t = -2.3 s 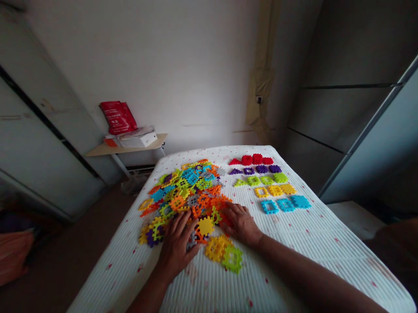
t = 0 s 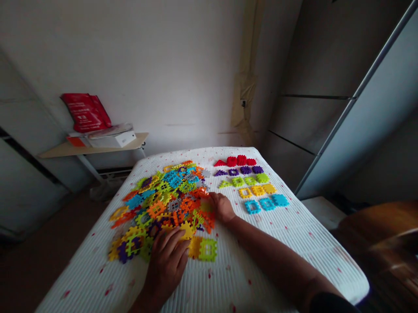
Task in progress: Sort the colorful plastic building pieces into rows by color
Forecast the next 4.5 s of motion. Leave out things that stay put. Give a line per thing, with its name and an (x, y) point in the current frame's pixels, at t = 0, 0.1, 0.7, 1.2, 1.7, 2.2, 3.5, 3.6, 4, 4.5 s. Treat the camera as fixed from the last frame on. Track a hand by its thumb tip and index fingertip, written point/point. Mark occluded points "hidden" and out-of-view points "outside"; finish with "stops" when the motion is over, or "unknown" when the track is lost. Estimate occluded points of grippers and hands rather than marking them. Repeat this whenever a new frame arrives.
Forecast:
orange window-grid square piece: (202, 193) (204, 192) (197, 201) (191, 204) (170, 201) (182, 203) (156, 208) (169, 209) (199, 224) (212, 229)
orange window-grid square piece: hidden hidden hidden hidden hidden hidden (203, 213) (203, 212) (237, 228) (280, 224)
left hand: (184, 249)/(190, 243) (182, 246)/(188, 240) (191, 203)/(190, 199) (187, 205)/(188, 207) (167, 204)/(168, 205) (175, 206)/(180, 204) (155, 207)/(156, 204) (165, 207)/(166, 203) (196, 221)/(196, 215) (208, 230)/(208, 226)
right hand: (210, 198)/(208, 199) (212, 195)/(210, 198) (205, 202)/(206, 209) (198, 204)/(196, 207) (196, 205)/(193, 204) (193, 216)/(191, 198) (206, 222)/(201, 206) (208, 221)/(204, 206) (246, 238)/(231, 223) (286, 231)/(271, 221)

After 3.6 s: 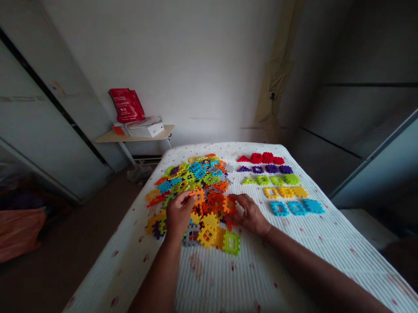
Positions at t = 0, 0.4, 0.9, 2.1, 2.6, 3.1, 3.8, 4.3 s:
orange window-grid square piece: (197, 197) (225, 216) (237, 223) (240, 224) (244, 225) (252, 219) (285, 218) (309, 225)
orange window-grid square piece: (229, 205) (265, 227) (314, 231) (311, 227) (312, 226) (317, 224) hidden hidden
left hand: (194, 195)/(193, 192) (222, 212)/(222, 207) (234, 224)/(232, 219) (237, 225)/(237, 220) (241, 224)/(239, 219) (250, 221)/(242, 205) (244, 221)/(236, 206) (233, 214)/(226, 203)
right hand: (232, 215)/(228, 199) (273, 239)/(257, 221) (321, 241)/(303, 226) (318, 236)/(304, 223) (313, 235)/(305, 223) (282, 233)/(276, 214) (288, 229)/(280, 212) (316, 234)/(302, 220)

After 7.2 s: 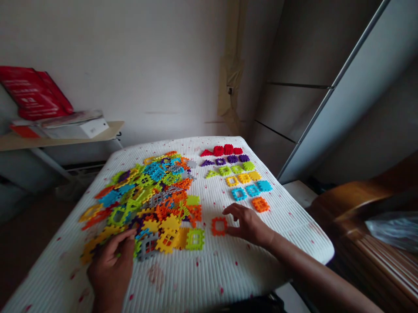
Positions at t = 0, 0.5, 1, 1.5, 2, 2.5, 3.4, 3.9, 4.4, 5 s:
orange open square frame piece: (219, 226) (229, 221) (249, 211) (248, 212) hidden hidden (247, 209) stops
blue window-grid square piece: hidden hidden hidden hidden hidden hidden (196, 158) (224, 166) (244, 175) (221, 212)
right hand: (227, 230)/(223, 216) (235, 227)/(223, 215) (252, 216)/(242, 209) (254, 215)/(244, 213) (227, 210)/(220, 210) (191, 176)/(186, 175) (201, 158)/(196, 156) (229, 164)/(224, 161) (247, 173)/(242, 169) (224, 205)/(218, 205)

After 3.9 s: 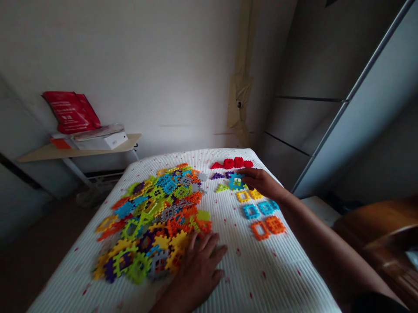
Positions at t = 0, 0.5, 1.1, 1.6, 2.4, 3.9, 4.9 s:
blue window-grid square piece: (236, 182) (257, 192) (234, 231) (230, 233) (269, 205) stops
lime green solid square piece: (203, 216) (203, 216) (203, 216) (203, 216) (203, 216) (203, 216) (193, 202)
left hand: (217, 271)/(229, 248) (205, 251)/(213, 238) (211, 250)/(213, 243) (210, 249)/(213, 244) (209, 249)/(212, 244) (180, 237)/(188, 230) (191, 207)/(192, 192)
right hand: (242, 180)/(236, 177) (261, 190)/(255, 185) (237, 223)/(230, 223) (239, 240)/(230, 233) (276, 210)/(262, 197) (225, 218)/(215, 211) (223, 213)/(218, 210)

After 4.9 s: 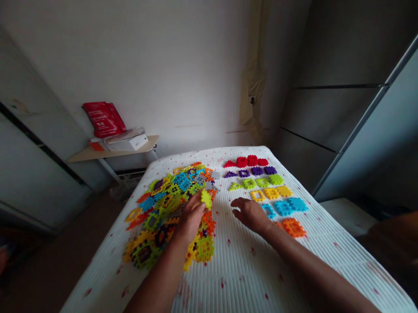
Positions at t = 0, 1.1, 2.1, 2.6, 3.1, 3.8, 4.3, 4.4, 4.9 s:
lime green solid square piece: (206, 199) (218, 213) (276, 176) stops
left hand: (204, 204)/(205, 189) (214, 212)/(213, 222) (217, 214)/(217, 219) (218, 214)/(218, 220) (217, 214)/(218, 221) (189, 187)/(186, 184) (185, 188)/(186, 190) (184, 184)/(184, 188) (192, 192)/(191, 196)
right hand: (236, 211)/(231, 207) (219, 225)/(217, 209) (284, 179)/(270, 171) (282, 179)/(268, 172) (283, 179)/(269, 172) (223, 218)/(216, 216) (221, 219)/(218, 216) (221, 219)/(218, 216) (217, 219)/(216, 213)

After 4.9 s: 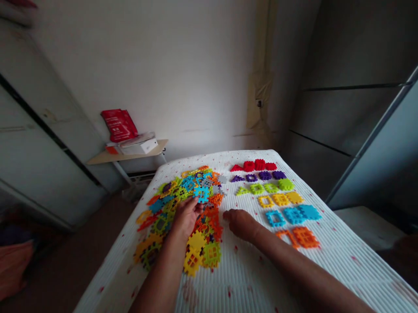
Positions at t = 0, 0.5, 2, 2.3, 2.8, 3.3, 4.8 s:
blue window-grid square piece: (202, 194) (210, 209) (292, 209) (298, 212) (297, 213) hidden (294, 213)
left hand: (200, 196)/(199, 200) (208, 214)/(205, 214) (207, 219)/(207, 219) (210, 221)/(208, 220) (209, 221)/(207, 220) (185, 209)/(186, 208) (194, 191)/(189, 186)
right hand: (224, 225)/(224, 218) (217, 219)/(216, 205) (294, 215)/(278, 199) (306, 220)/(288, 203) (304, 221)/(286, 205) (285, 220)/(267, 206) (238, 240)/(236, 246)

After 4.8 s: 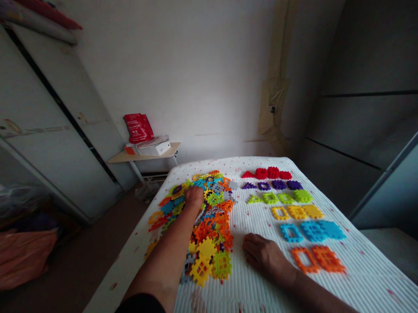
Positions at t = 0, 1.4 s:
blue window-grid square piece: (200, 184) (216, 205)
left hand: (204, 195)/(200, 190) (213, 215)/(211, 221)
right hand: (250, 251)/(247, 258) (249, 249)/(245, 248)

